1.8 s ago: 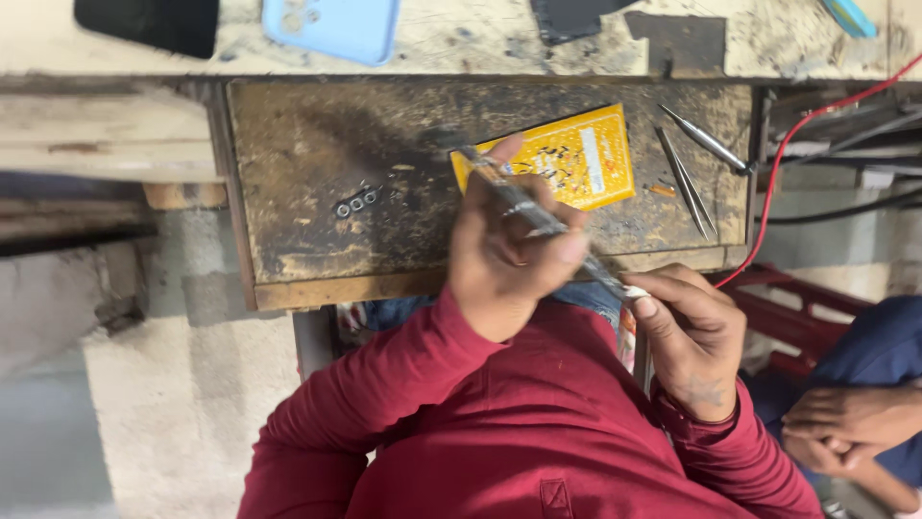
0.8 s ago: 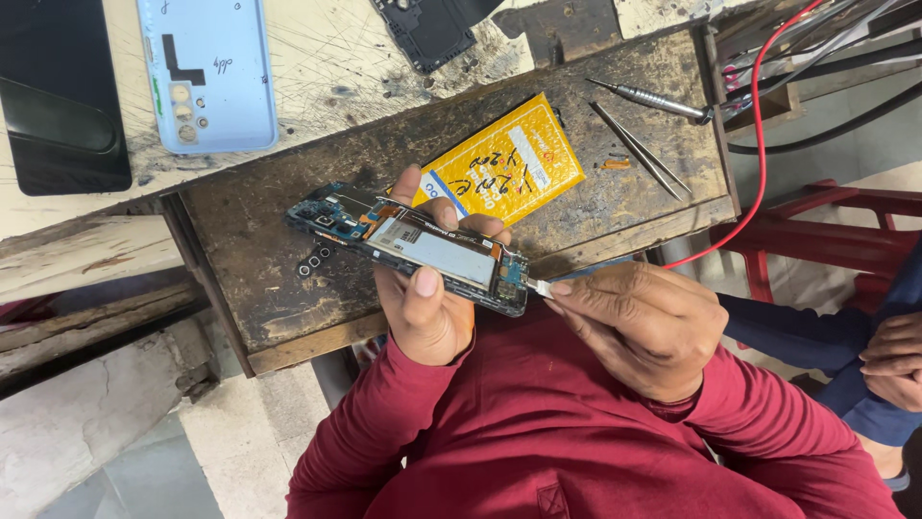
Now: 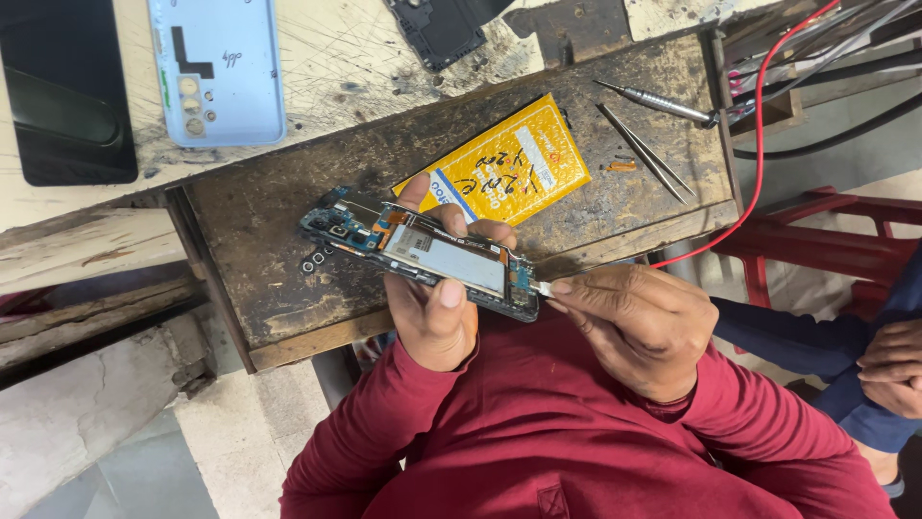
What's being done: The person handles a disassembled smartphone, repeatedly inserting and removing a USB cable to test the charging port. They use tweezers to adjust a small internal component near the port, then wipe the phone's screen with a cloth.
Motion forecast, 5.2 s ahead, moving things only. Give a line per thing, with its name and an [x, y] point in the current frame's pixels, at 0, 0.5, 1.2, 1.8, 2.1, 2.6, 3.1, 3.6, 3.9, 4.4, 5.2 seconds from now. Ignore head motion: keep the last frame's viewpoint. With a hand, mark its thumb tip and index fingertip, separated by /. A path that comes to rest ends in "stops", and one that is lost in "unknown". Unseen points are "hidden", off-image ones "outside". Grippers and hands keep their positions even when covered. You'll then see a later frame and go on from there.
disassembled smartphone: [422, 255] [452, 262] [443, 271] [496, 215] [511, 211] stops
red USB cable: [759, 166] [743, 149] [746, 149] [706, 126] [682, 130] [677, 128] [676, 129] [672, 128] [669, 127] [663, 127] [657, 128]
left hand: [460, 283]/[422, 180] [507, 300]/[437, 185] [538, 312]/[456, 200] [592, 273]/[486, 173] [602, 276]/[488, 172] [602, 271]/[507, 186] [605, 271]/[501, 183] stops
right hand: [557, 302]/[562, 284] [555, 345]/[566, 263] [470, 355]/[451, 254] [529, 263]/[518, 212] [544, 256]/[538, 201] [547, 253]/[537, 200] [547, 252]/[534, 198] [545, 251]/[534, 196] [543, 251]/[536, 195] [540, 253]/[530, 194] [534, 253]/[529, 195]

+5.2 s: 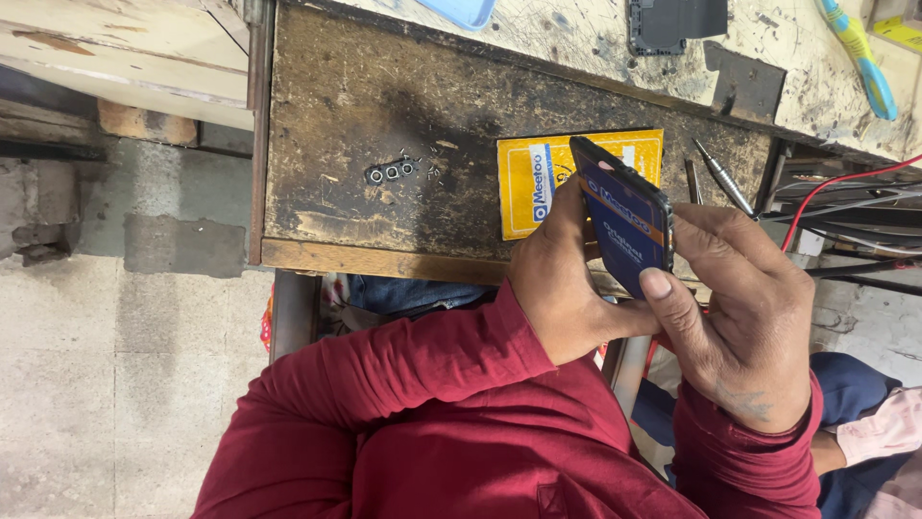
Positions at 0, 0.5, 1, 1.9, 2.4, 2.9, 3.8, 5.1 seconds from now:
disassembled smartphone: [624, 218] [624, 217] [620, 221] [618, 220] [611, 213] [620, 214] [601, 208] [574, 221]
red USB cable: [800, 212] [798, 210] [792, 213] [794, 215] [792, 212] [805, 219] [815, 229] [819, 247]
left hand: [678, 315]/[612, 192] [678, 312]/[611, 187] [672, 316]/[605, 185] [672, 312]/[610, 188] [669, 294]/[616, 189] [659, 284]/[615, 195] [549, 236]/[519, 130] [540, 224]/[542, 147]
right hand: [646, 270]/[662, 217] [647, 270]/[661, 215] [642, 270]/[654, 224] [642, 270]/[653, 221] [670, 302]/[682, 231] [635, 274]/[662, 255] [642, 251]/[645, 232] [612, 259]/[616, 233]

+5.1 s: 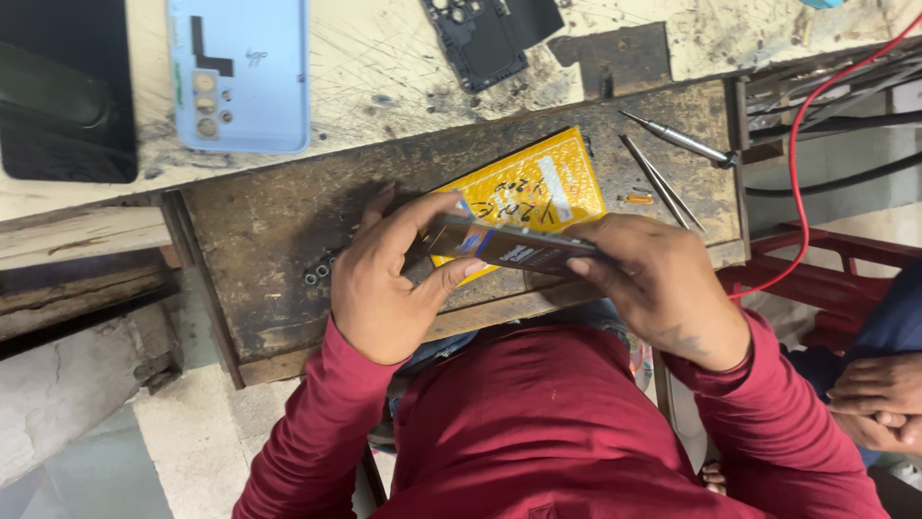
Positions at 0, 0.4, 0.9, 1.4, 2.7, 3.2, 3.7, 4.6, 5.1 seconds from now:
disassembled smartphone: [516, 247] [511, 267] [520, 269] [524, 270] [513, 306] [518, 308] [520, 308] [510, 302] [520, 267]
red USB cable: [795, 187] [814, 197] [814, 194] [815, 193] [766, 187] [763, 186] [765, 185] [771, 179] [783, 191]
small orange flex connector: [638, 199] [638, 199] [640, 200] hidden [502, 290] [504, 289] [505, 289] [497, 282] hidden
left hand: [480, 264]/[447, 197] [467, 261]/[466, 248] [464, 264]/[470, 240] [471, 271]/[470, 245] [444, 294]/[470, 275] [463, 313]/[481, 298] [470, 316]/[484, 302] [465, 306]/[483, 293] [476, 274]/[483, 254]
right hand: [576, 266]/[571, 239] [573, 288]/[560, 253] [654, 200]/[663, 179] [645, 215]/[652, 200] [514, 291]/[514, 280] [516, 294]/[519, 281] [516, 292]/[517, 281] [510, 296]/[503, 268] [538, 285]/[534, 252]

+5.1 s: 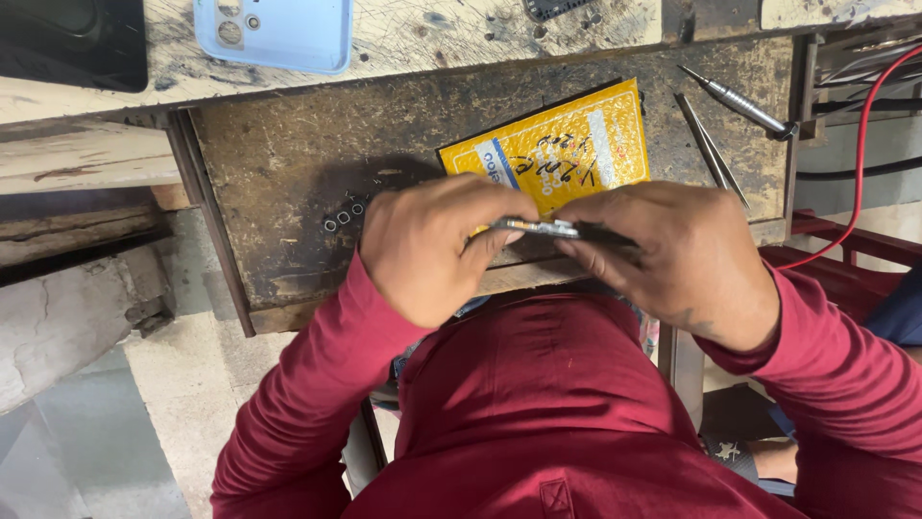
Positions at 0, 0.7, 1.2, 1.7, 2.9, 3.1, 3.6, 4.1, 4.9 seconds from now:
disassembled smartphone: [555, 231] [556, 225] [541, 238] [537, 257] [533, 250] stops
red USB cable: [860, 173] [854, 181] [860, 169] [857, 179] [814, 214] stops
left hand: [508, 234]/[519, 213] [518, 231]/[520, 207] [501, 245]/[519, 222] [475, 254]/[515, 240] [487, 251]/[517, 240] [489, 251]/[517, 241] [491, 248]/[517, 240] [505, 262]/[516, 244] [494, 256]/[513, 240]
right hand: [570, 251]/[570, 217] [569, 245]/[574, 208] [562, 261]/[565, 220] [555, 281]/[550, 231] [558, 285]/[549, 246] [558, 284]/[549, 245] [556, 283]/[547, 244] [552, 284]/[545, 245] [550, 283]/[537, 238]

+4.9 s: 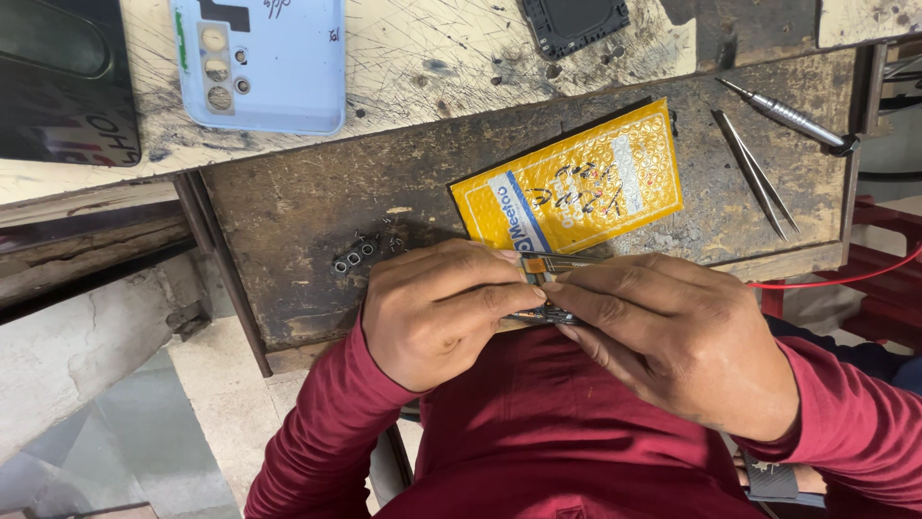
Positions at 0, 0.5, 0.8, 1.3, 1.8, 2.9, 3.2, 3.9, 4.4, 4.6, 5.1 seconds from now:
red USB cable: [879, 274] [876, 271] [874, 270] [870, 271] [875, 273] [870, 274] [869, 275] [887, 269] [890, 266] [890, 267] [898, 264]
left hand: [511, 304]/[530, 293] [499, 297]/[540, 277] [505, 300]/[539, 286] [514, 307]/[531, 295] [525, 313]/[534, 300] [498, 301]/[532, 287] [497, 301]/[534, 286] [511, 298]/[537, 288] [508, 302]/[538, 287] [504, 305]/[537, 287] [520, 306]/[541, 299]
right hand: [572, 331]/[556, 287] [584, 336]/[555, 293] [585, 339]/[558, 291] [588, 341]/[561, 291] [584, 342]/[559, 293] [612, 349]/[558, 302] [624, 352]/[557, 302] [606, 345]/[566, 298] [608, 345]/[563, 296] [608, 348]/[564, 298] [610, 352]/[570, 300]

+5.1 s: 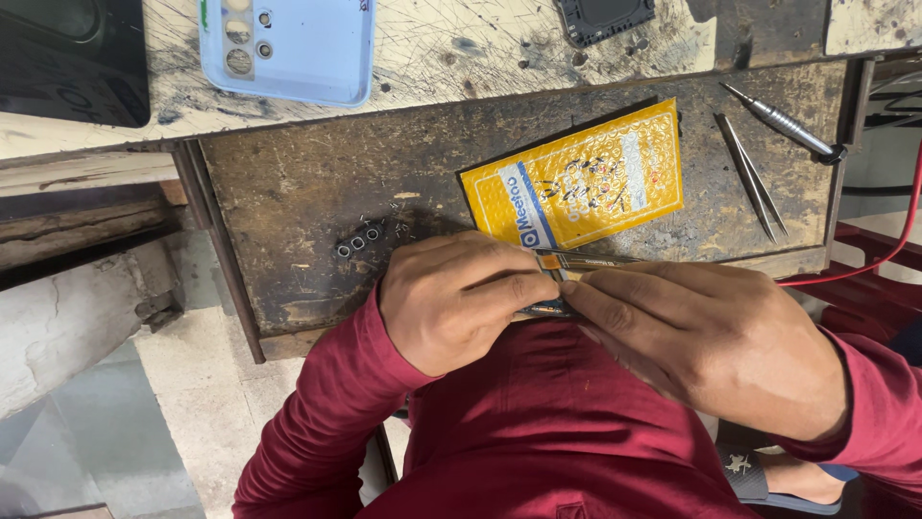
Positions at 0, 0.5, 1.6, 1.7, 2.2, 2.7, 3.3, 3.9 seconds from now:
disassembled smartphone: [562, 285] [561, 285] [562, 291] [563, 290] [564, 289] [574, 293] [588, 268] [602, 216]
red USB cable: [890, 255] [893, 247] [896, 236] [897, 235] [892, 230] [910, 232] outside outside
left hand: [521, 294]/[545, 285] [515, 294]/[545, 282] [509, 291]/[549, 279] [510, 291]/[549, 279] [517, 288]/[551, 278] [525, 300]/[554, 280] [560, 286]/[562, 258] [554, 230]/[553, 201]
right hand: [609, 341]/[573, 288] [609, 344]/[577, 285] [613, 341]/[573, 296] [601, 341]/[574, 293] [612, 343]/[576, 298] [598, 342]/[597, 276] [633, 286]/[640, 261] [617, 240]/[632, 195]

